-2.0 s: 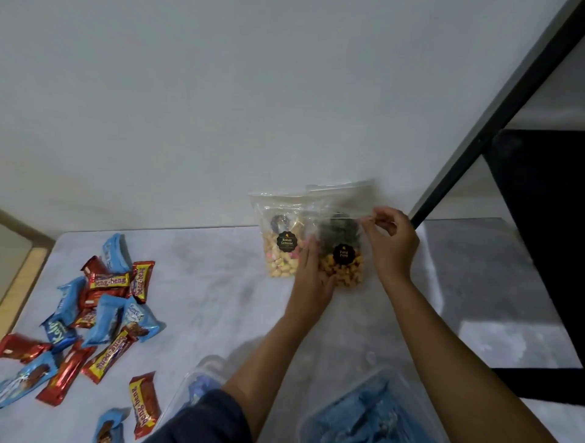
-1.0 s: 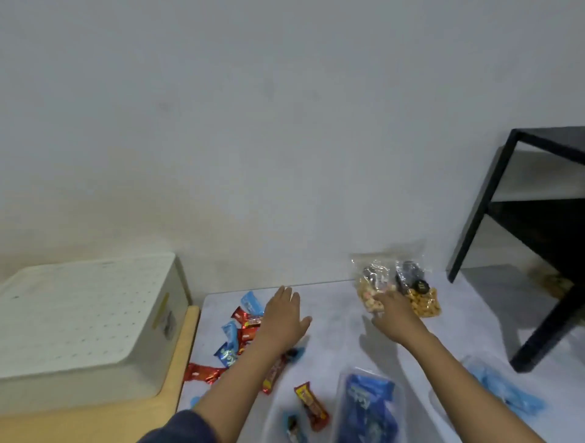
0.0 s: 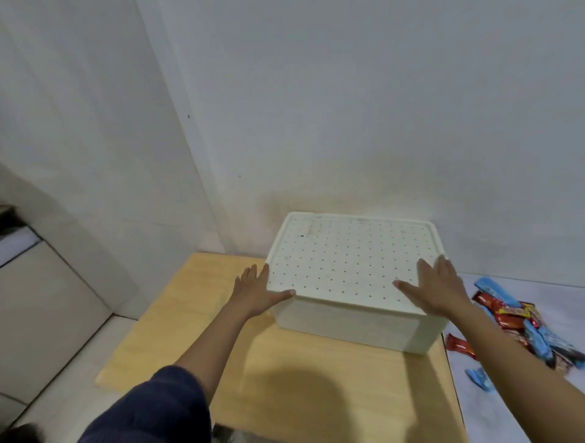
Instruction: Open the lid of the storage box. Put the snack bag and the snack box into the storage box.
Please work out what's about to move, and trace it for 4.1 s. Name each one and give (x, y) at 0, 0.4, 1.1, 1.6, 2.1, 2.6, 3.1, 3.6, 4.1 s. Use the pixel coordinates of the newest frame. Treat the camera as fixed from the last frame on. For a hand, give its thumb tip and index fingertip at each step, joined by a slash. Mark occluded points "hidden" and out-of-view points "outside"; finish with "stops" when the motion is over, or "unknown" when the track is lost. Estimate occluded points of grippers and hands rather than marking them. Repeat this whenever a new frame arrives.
white perforated box lid: (355, 260) (349, 256) (341, 236) (175, 271) (138, 325) (181, 314) (171, 313) (159, 328) hidden
left hand: (295, 291)/(266, 263) (295, 277)/(282, 248) (283, 267)/(250, 232) (120, 333)/(61, 312) (91, 382)/(61, 372) (141, 360)/(105, 350) (128, 344)/(104, 336) (231, 265)/(218, 246) outside/(572, 338)
right hand: (394, 282)/(420, 263) (389, 283)/(433, 266) (395, 272)/(440, 237) (236, 283)/(264, 239) (191, 321)/(215, 290) (217, 318)/(246, 299) (214, 309)/(227, 288) (296, 261)/(301, 240) outside

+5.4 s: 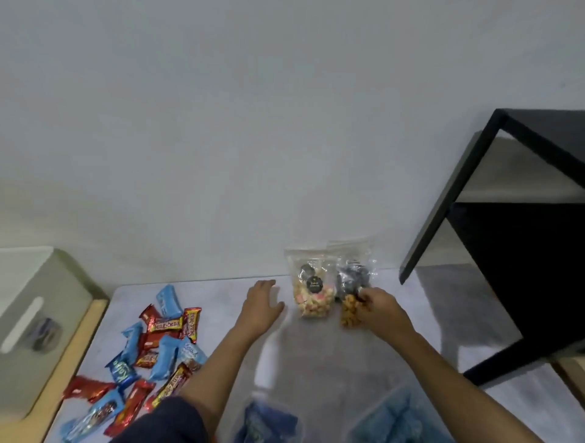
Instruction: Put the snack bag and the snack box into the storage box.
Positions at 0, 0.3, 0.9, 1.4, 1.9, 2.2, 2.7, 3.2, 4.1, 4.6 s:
clear zip bag of pastel snacks: (314, 291) (314, 291) (315, 297) (317, 320) (300, 284) (181, 289) outside outside (22, 312) hidden
clear zip bag of dark snacks: (353, 273) (353, 273) (353, 273) (353, 272) (347, 251) (242, 265) outside outside (8, 286) outside
left hand: (283, 300)/(273, 278) (297, 276)/(284, 254) (310, 268)/(300, 253) (300, 285)/(302, 283) (292, 269)/(293, 268) (156, 253)/(156, 253) outside outside outside/(2, 273) (28, 249)/(38, 236)
right hand: (359, 305)/(359, 308) (368, 271)/(363, 255) (364, 252)/(365, 251) (366, 252)/(364, 250) (362, 228)/(360, 227) (264, 208)/(262, 207) outside outside (38, 259)/(38, 256) (88, 274)/(93, 259)

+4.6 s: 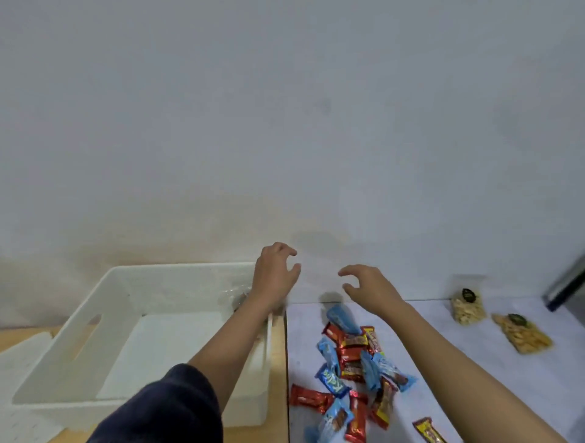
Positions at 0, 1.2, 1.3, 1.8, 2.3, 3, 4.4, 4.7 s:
clear zip bag of orange snacks: (523, 331) (520, 331) (521, 331) (537, 337) (422, 346) (198, 331) (233, 339) (245, 341)
clear zip bag of pale yellow snacks: (467, 303) (465, 305) (466, 306) (467, 314) (352, 333) (183, 340) (236, 359) (237, 355)
left hand: (296, 261)/(294, 250) (459, 289)/(453, 285) (458, 285)/(453, 285) (469, 297)/(478, 297) (366, 280)/(367, 282) (175, 302)/(171, 301) (232, 306)/(236, 303) (320, 313)/(318, 298)
right hand: (344, 283)/(336, 272) (519, 309)/(517, 303) (518, 305)/(519, 302) (536, 310)/(536, 311) (446, 289)/(439, 290) (229, 292)/(225, 298) (267, 309)/(266, 299) (356, 333)/(353, 308)

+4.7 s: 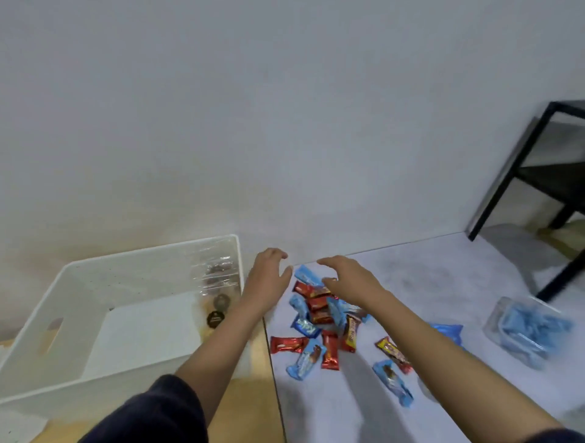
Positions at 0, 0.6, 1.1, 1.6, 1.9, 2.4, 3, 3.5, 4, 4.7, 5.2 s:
clear box of light blue snack packets: (528, 331) (528, 331) (531, 329) (497, 324) (489, 307) (452, 342) (442, 330) (287, 249) (124, 290) (139, 314) (134, 313)
clear box of dark blue snack packets: (445, 343) (445, 343) (445, 343) (437, 346) (437, 345) (453, 381) (443, 371) (293, 290) (135, 330) (150, 350) (147, 350)
left hand: (286, 264)/(283, 253) (451, 363)/(423, 328) (455, 367)/(425, 338) (455, 359)/(417, 332) (453, 371)/(422, 341) (446, 340)/(421, 322) (437, 348)/(418, 312) (262, 275)/(258, 232) (78, 304)/(84, 268) (100, 311)/(102, 285) (52, 303)/(51, 281)
right hand: (319, 274)/(314, 256) (526, 344)/(527, 320) (551, 349)/(575, 339) (537, 343)/(538, 328) (541, 331)/(531, 313) (498, 356)/(484, 331) (486, 346)/(474, 311) (318, 265)/(322, 228) (131, 306)/(149, 261) (145, 325)/(160, 286) (137, 322)/(153, 285)

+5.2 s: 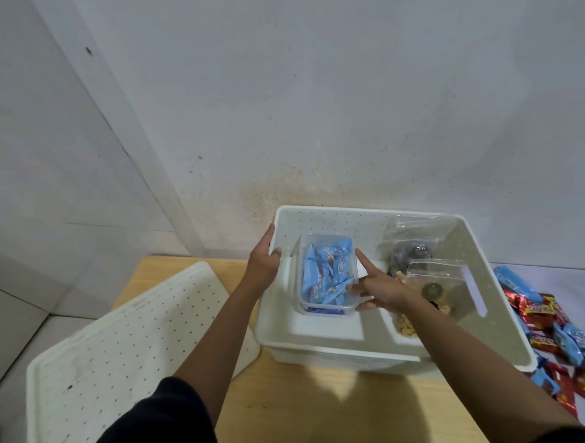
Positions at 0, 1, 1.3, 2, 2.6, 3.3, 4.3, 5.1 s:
clear box of light blue snack packets: (327, 272) (296, 267) stops
clear box of dark blue snack packets: (325, 308) (307, 292) (302, 288) stops
bunch of red and blue candy bars: (544, 361) (544, 361) (544, 361) (520, 340) (511, 296) (497, 291) (563, 256) (342, 258)
bunch of red and blue candy bars: (571, 345) (571, 345) (571, 345) (575, 360) (543, 302) (530, 296) outside (388, 248)
small bunch of red and blue candy bars: hidden hidden hidden (540, 289) (535, 266) (521, 263) hidden (521, 271)
small bunch of red and blue candy bars: hidden hidden hidden (558, 315) (574, 275) (552, 271) (547, 303) (547, 303)
left hand: (278, 247)/(272, 224) (452, 242)/(439, 225) outside (557, 378)/(522, 330) (554, 323)/(527, 277) (544, 306)/(516, 270) outside (363, 279)/(341, 237)
right hand: (347, 288)/(353, 250) (514, 287)/(511, 258) outside outside (553, 305)/(572, 271) (548, 295)/(549, 274) outside (379, 273)/(389, 242)

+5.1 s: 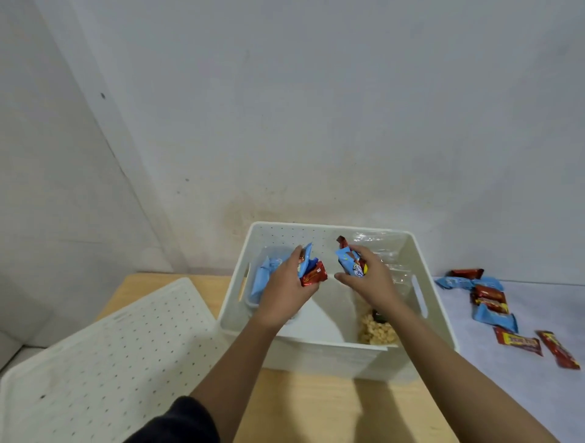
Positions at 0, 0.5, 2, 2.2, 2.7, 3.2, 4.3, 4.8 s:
bunch of red and blue candy bars: (310, 268) (334, 332) stops
bunch of red and blue candy bars: (351, 259) (337, 313) stops
small bunch of red and blue candy bars: (462, 279) (462, 279) (465, 282) (466, 285) (485, 292) (482, 295) (459, 295) (451, 293)
small bunch of red and blue candy bars: (495, 312) (495, 312) (488, 297) (489, 295) (500, 301) (498, 304) (498, 308) (492, 306)
left hand: (322, 279)/(304, 244) (367, 259)/(354, 228) (468, 284)/(461, 275) (469, 285)/(462, 281) (506, 291)/(485, 278) (488, 295)/(476, 279) (466, 303)/(463, 287) (460, 300)/(452, 286)
right hand: (336, 275)/(345, 249) (406, 275)/(402, 248) (490, 297)/(488, 282) (493, 293)/(486, 278) (501, 297)/(496, 282) (501, 307)/(494, 288) (498, 325)/(481, 291) (488, 315)/(476, 295)

